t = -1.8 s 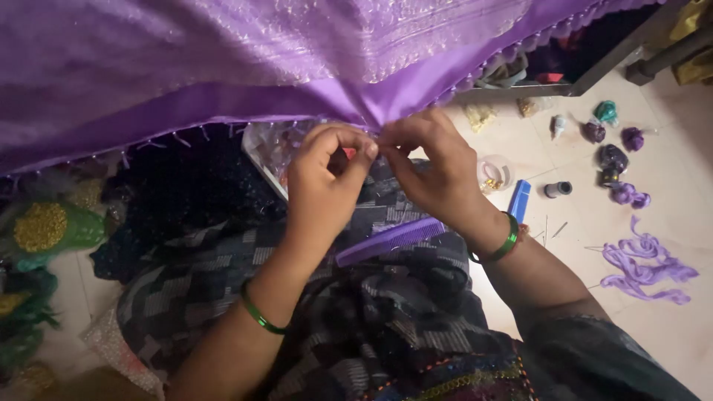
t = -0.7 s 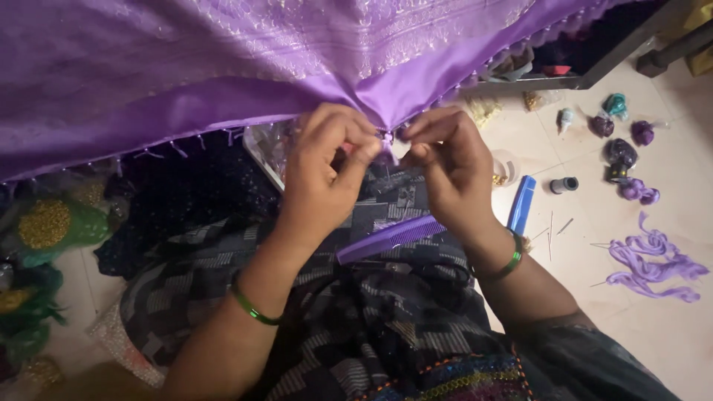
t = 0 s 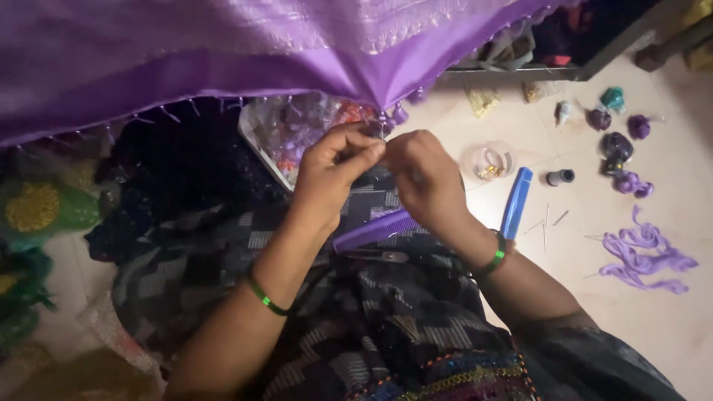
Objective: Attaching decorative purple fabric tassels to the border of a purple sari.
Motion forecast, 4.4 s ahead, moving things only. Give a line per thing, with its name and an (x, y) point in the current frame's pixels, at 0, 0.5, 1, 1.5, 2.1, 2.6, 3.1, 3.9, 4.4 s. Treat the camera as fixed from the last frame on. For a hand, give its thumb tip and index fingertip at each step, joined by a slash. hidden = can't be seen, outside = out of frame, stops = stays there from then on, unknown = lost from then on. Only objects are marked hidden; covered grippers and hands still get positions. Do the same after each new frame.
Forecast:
black-handled scissors: (403, 258) (411, 286) (453, 266) (434, 193) (449, 195) (439, 185) (469, 179) (466, 144) (437, 176)
small lavender tassel: (382, 129) (362, 128) (354, 113) (360, 115) (360, 107) (360, 108) (357, 111) (364, 118) (382, 112)
purple sari: (312, 47) (304, 37) (295, 33) (290, 37) (295, 30) (294, 34) (290, 33) (292, 36) (305, 47)
left hand: (378, 150)/(375, 146) (358, 135)/(352, 139) (340, 126)/(336, 129) (341, 132)/(339, 134) (356, 121)/(359, 110) (355, 124)/(358, 116) (342, 131)/(348, 114) (349, 157)/(351, 153) (333, 184)/(336, 180)
right hand: (398, 163)/(389, 155) (447, 319)/(427, 288) (473, 300)/(463, 289) (458, 241)/(466, 236) (481, 245)/(485, 238) (467, 233)/(475, 229) (482, 235)/(495, 215) (506, 176)/(526, 154) (481, 206)/(479, 183)

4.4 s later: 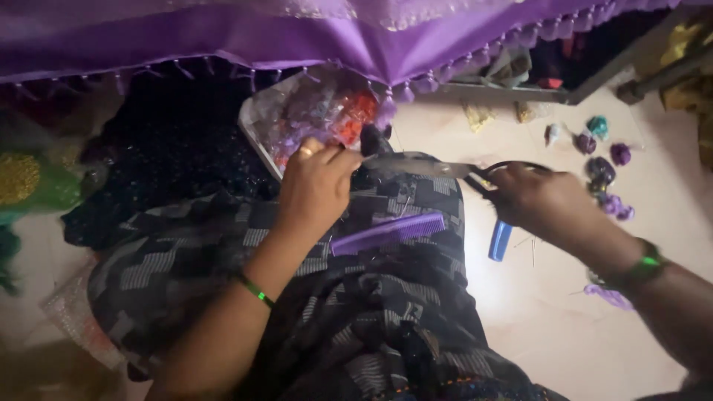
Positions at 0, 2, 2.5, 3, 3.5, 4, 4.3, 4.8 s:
black-handled scissors: (455, 170) (412, 202) (412, 202) (411, 207) (417, 204) (503, 180) (535, 170) (502, 134)
small lavender tassel: (387, 110) (387, 110) (387, 110) (387, 110) (387, 110) (387, 110) (409, 94) (395, 93)
purple sari: (312, 29) (312, 29) (312, 29) (312, 29) (312, 29) (312, 29) (335, 30) (322, 28)
right hand: (497, 203)/(497, 180) (526, 240)/(542, 229) (502, 200)/(513, 184) (471, 224)/(459, 204) (463, 225)/(452, 207) (521, 221)/(523, 199) (550, 228)/(566, 208) (526, 197)/(545, 165)

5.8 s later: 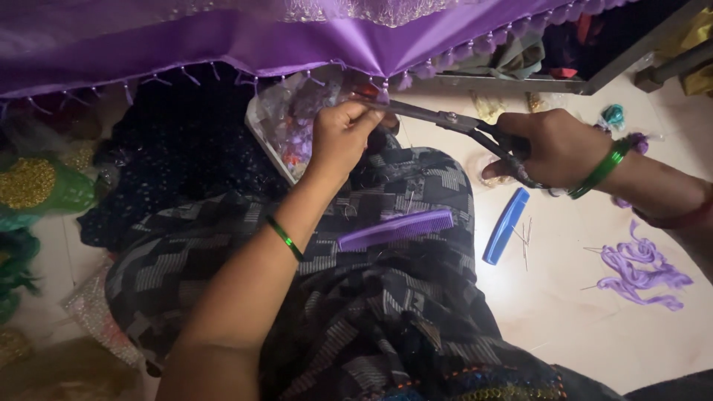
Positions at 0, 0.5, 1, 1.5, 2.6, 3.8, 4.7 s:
black-handled scissors: (459, 123) (469, 147) (455, 184) (510, 151) (511, 127) (441, 268) (425, 272)
small lavender tassel: (383, 97) (380, 93) (383, 99) (394, 94) (403, 98) (381, 94) hidden
purple sari: (306, 31) (306, 35) (308, 36) (311, 33) (314, 38) (268, 59) hidden
left hand: (381, 112)/(388, 113) (370, 98)/(371, 77) (390, 93)/(395, 96) (403, 79)/(399, 80) (413, 86)/(404, 74) (381, 84)/(383, 87) (318, 181)/(323, 172)
right hand: (483, 177)/(505, 149) (487, 190)/(500, 178) (469, 207)/(473, 201) (537, 191)/(540, 182) (563, 176)/(561, 150) (467, 295)/(444, 270) (412, 226)/(409, 220)

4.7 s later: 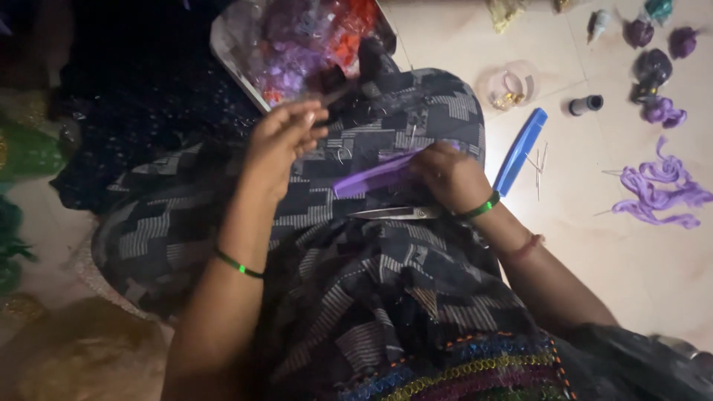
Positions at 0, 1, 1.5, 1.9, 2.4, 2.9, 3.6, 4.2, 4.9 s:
long lavender thread bundle with needle: (655, 217) (655, 217) (655, 217) (705, 229) (638, 204) (407, 190) (509, 113) (365, 165) (216, 146)
frayed lavender thread scraps: (410, 158) (415, 136) (378, 137) stops
left hand: (311, 117)/(316, 106) (372, 135)/(376, 131) (322, 140)/(324, 137) (364, 134)/(366, 130) (354, 147)/(357, 146) (397, 213)/(401, 192) (316, 184)/(319, 191) (344, 191)/(353, 177) (196, 113)/(197, 93)
right hand: (420, 168)/(417, 161) (440, 133)/(444, 123) (574, 140)/(588, 131) (619, 240)/(623, 241) (665, 175)/(664, 172) (409, 191)/(408, 184) outside (432, 140)/(436, 102) (428, 182)/(414, 153)

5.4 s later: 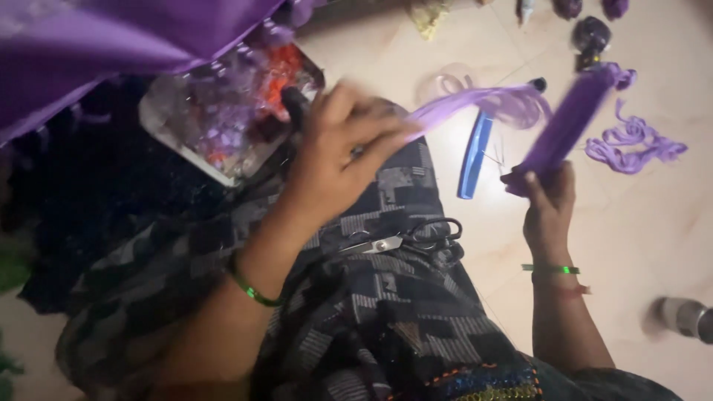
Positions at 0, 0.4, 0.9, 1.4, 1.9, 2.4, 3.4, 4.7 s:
purple comb: (566, 128) (375, 142) (399, 124) (455, 88) (471, 83) (385, 141) (425, 103) (422, 137)
long lavender thread bundle with needle: (474, 100) (384, 165) (363, 177) (351, 172) (353, 182) (348, 186) (354, 185) (333, 200)
left hand: (405, 140)/(413, 122) (350, 225)/(360, 228) (326, 228)/(336, 227) (298, 238)/(306, 239) (305, 242)/(312, 244) (298, 241)/(305, 242) (295, 241)/(303, 241) (291, 243)/(300, 242)
right hand: (517, 179)/(524, 167) (422, 172)/(424, 163) (430, 148)/(433, 141) (461, 142)/(464, 119) (462, 126)/(466, 123) (424, 162)/(419, 151) (449, 145)/(444, 140) (458, 163)/(445, 160)

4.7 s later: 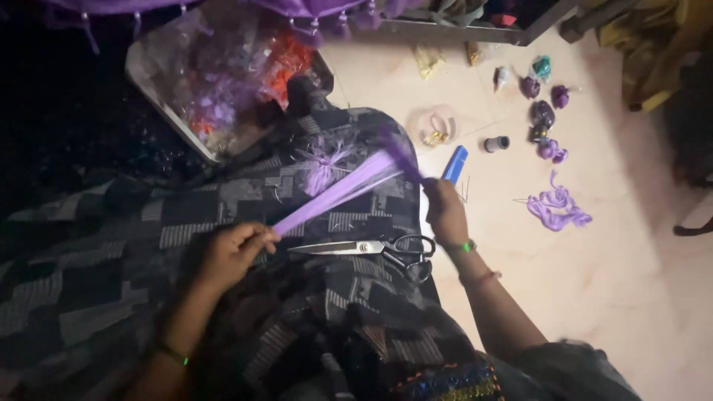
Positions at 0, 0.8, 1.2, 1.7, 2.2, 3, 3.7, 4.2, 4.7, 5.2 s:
purple comb: (405, 159) (313, 186) (438, 155) (389, 126) (438, 132) (450, 139) (461, 104) (440, 121) (403, 125) (414, 117)
long lavender thread bundle with needle: (340, 193) (88, 238) (351, 188) (352, 159) (365, 170) (349, 177) (349, 181) (342, 177) (340, 178) (335, 179)
left hand: (267, 235)/(275, 237) (242, 235)/(247, 221) (267, 175)/(281, 168) (290, 182)/(305, 174) (319, 205)/(324, 211) (289, 213)/(298, 219) (277, 209)/(286, 214) (276, 211)/(284, 216) (270, 210)/(279, 214) (267, 210)/(276, 215)
right hand: (438, 188)/(426, 183) (348, 216)/(345, 205) (445, 189)/(428, 186) (418, 161)/(409, 152) (434, 159)/(432, 161) (433, 160)/(440, 158) (445, 150)/(448, 145) (429, 157)/(438, 146) (414, 167)/(412, 154) (431, 159)/(422, 150)

